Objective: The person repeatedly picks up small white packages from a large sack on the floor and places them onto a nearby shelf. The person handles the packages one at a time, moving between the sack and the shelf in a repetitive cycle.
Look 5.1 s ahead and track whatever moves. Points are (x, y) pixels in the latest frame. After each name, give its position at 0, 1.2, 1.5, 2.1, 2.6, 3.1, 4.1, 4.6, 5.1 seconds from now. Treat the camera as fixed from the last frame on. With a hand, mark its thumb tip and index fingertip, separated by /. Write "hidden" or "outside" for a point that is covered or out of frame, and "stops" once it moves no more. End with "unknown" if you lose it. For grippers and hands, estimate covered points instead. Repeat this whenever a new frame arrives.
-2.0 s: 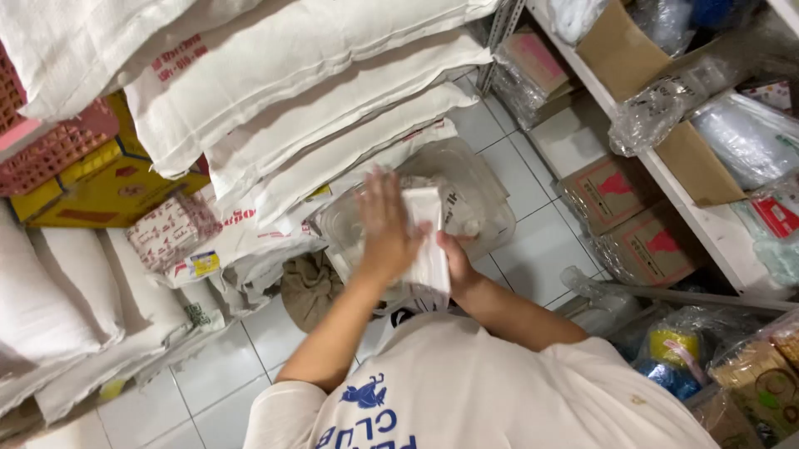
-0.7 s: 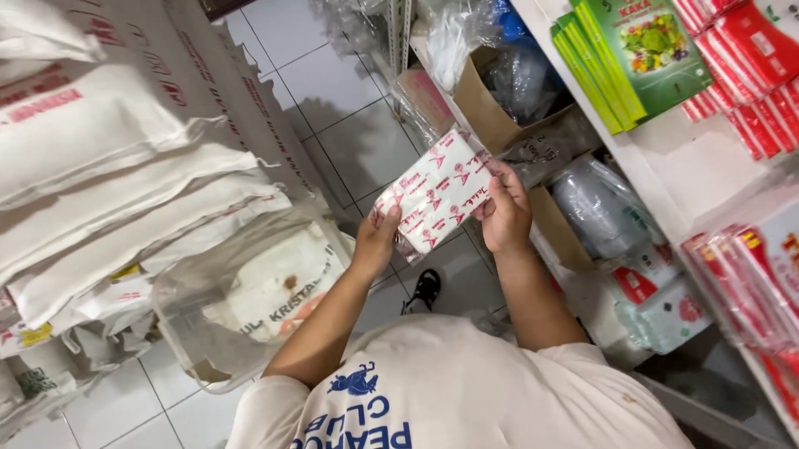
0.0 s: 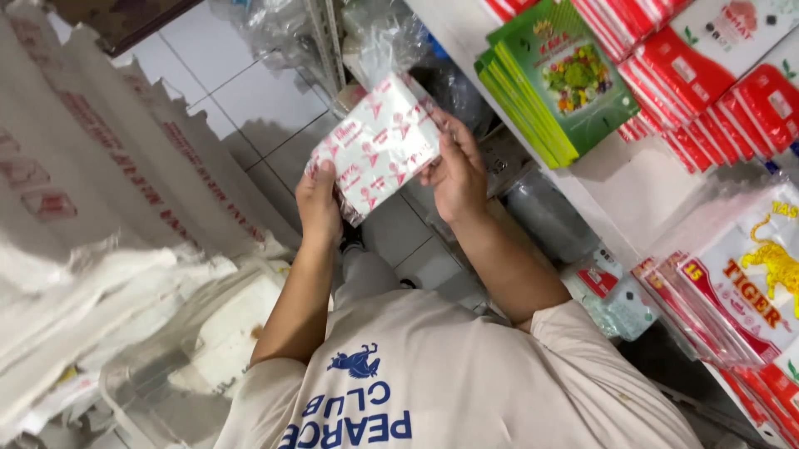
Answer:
white packet with red print: (376, 147) outside outside outside outside outside hidden hidden hidden
left hand: (327, 163)/(337, 149) outside outside (365, 160)/(363, 155) (322, 251)/(324, 256) (243, 334)/(246, 334) (131, 394)/(136, 390) (90, 420)/(90, 415) outside
right hand: (448, 132)/(432, 112) outside (414, 15)/outside (391, 153)/(380, 140) (348, 213)/(333, 204) (287, 276)/(273, 271) (191, 335)/(179, 331) (153, 352)/(138, 351) outside

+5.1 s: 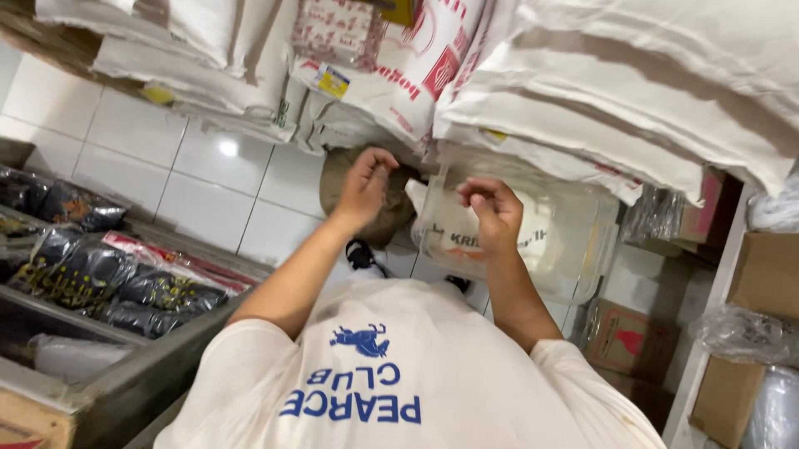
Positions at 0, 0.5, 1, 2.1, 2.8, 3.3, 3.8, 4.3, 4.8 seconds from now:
white packet with red print: (337, 25) (337, 25) (337, 25) outside (353, 101) (418, 135) (397, 133) (438, 154) (509, 210)
left hand: (385, 168)/(392, 167) (326, 141)/(334, 140) (312, 57)/(317, 59) outside (337, 50)/(389, 75) (384, 106)/(438, 113) (383, 119)/(426, 98) (414, 245)/(474, 207) (479, 302)/(535, 248)
right hand: (475, 197)/(471, 184) (423, 159)/(417, 145) (384, 91)/(380, 78) outside (368, 99)/(379, 62) (447, 118)/(505, 83) (406, 143)/(461, 111) (466, 179)/(474, 117) (538, 251)/(550, 182)

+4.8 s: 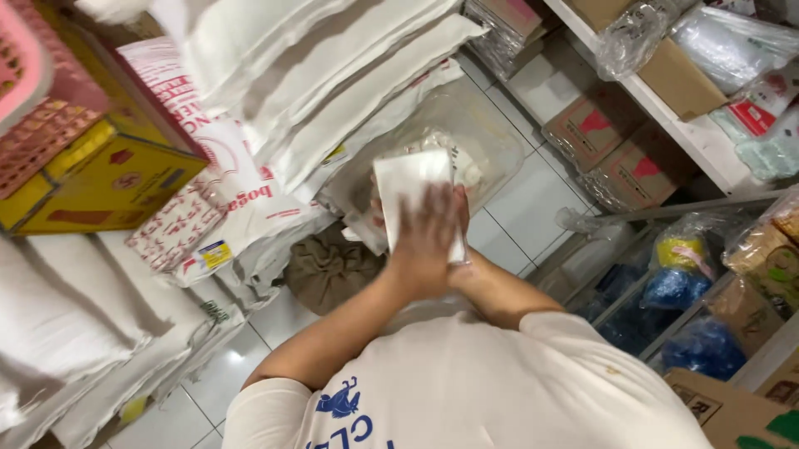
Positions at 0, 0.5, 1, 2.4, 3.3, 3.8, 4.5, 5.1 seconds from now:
white packet with red print: (418, 202) (564, 124) (512, 96) outside outside outside stops
left hand: (480, 272)/(461, 201) (549, 155)/(576, 121) (516, 122)/(515, 119) outside outside outside outside (516, 95)/(522, 102)
right hand: (464, 202)/(417, 157) (671, 92)/(569, 61) (615, 55)/(601, 48) outside outside outside outside (603, 37)/(596, 27)

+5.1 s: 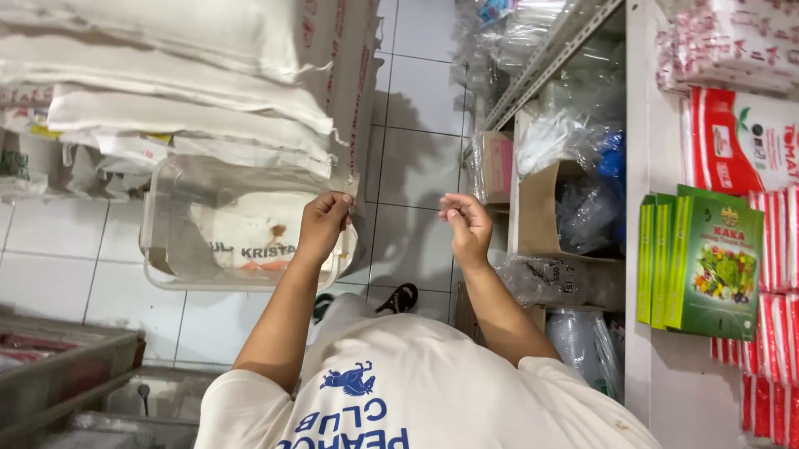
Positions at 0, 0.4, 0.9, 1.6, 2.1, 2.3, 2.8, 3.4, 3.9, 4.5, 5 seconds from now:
white packet with red print: hidden hidden hidden hidden hidden (9, 61) (9, 61) (30, 73) outside outside (24, 205)
left hand: (348, 197)/(354, 206) (250, 223)/(255, 224) (185, 223)/(186, 242) (143, 210)/(155, 233) (53, 175)/(72, 188) (11, 163)/(26, 170) (27, 115)/(40, 118) (51, 107)/(50, 103) outside outside (65, 186)/(123, 182)
right hand: (452, 210)/(449, 198) (366, 216)/(361, 205) (295, 250)/(289, 240) (267, 217)/(259, 209) (180, 203)/(172, 199) (121, 184)/(114, 180) (98, 128)/(101, 124) (101, 103)/(104, 103) (39, 136)/(46, 123) (40, 158)/(49, 142) (56, 229)/(52, 175)

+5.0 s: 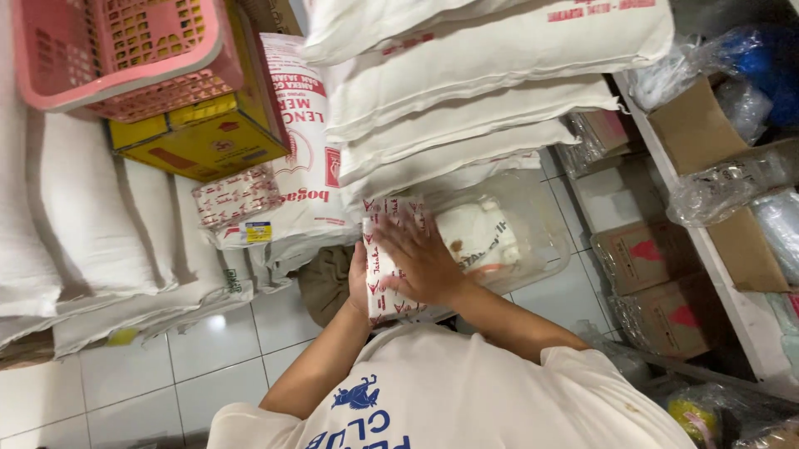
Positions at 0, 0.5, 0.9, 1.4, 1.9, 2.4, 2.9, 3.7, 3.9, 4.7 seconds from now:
white packet with red print: (397, 258) (495, 243) (522, 238) (472, 260) (447, 245) (498, 263) (646, 216) (705, 110) (745, 70) outside
left hand: (357, 244)/(391, 227) (486, 238)/(483, 209) (541, 251)/(537, 198) (520, 296)/(528, 244) (453, 258)/(465, 227) (509, 233)/(560, 263) (624, 197)/(665, 217) (715, 108)/(716, 110) (754, 61)/(753, 66) outside
right hand: (382, 281)/(376, 232) (493, 257)/(492, 210) (558, 242)/(520, 207) (510, 255)/(476, 229) (451, 288)/(463, 233) (534, 251)/(548, 206) (731, 210)/(720, 205) outside outside outside

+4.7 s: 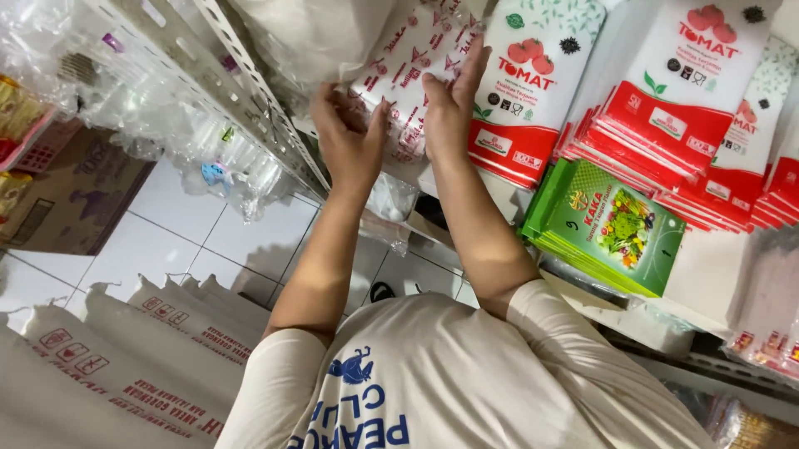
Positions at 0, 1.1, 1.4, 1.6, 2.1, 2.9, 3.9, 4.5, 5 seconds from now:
white packet with red print: (412, 69) hidden hidden (343, 86) (343, 86) hidden hidden hidden hidden
left hand: (387, 105)/(335, 79) (316, 355)/(285, 341) (327, 430)/(314, 416) outside outside outside outside outside outside
right hand: (430, 77)/(480, 38) (390, 333)/(373, 273) (375, 375)/(350, 365) (356, 399)/(338, 403) outside outside outside outside outside

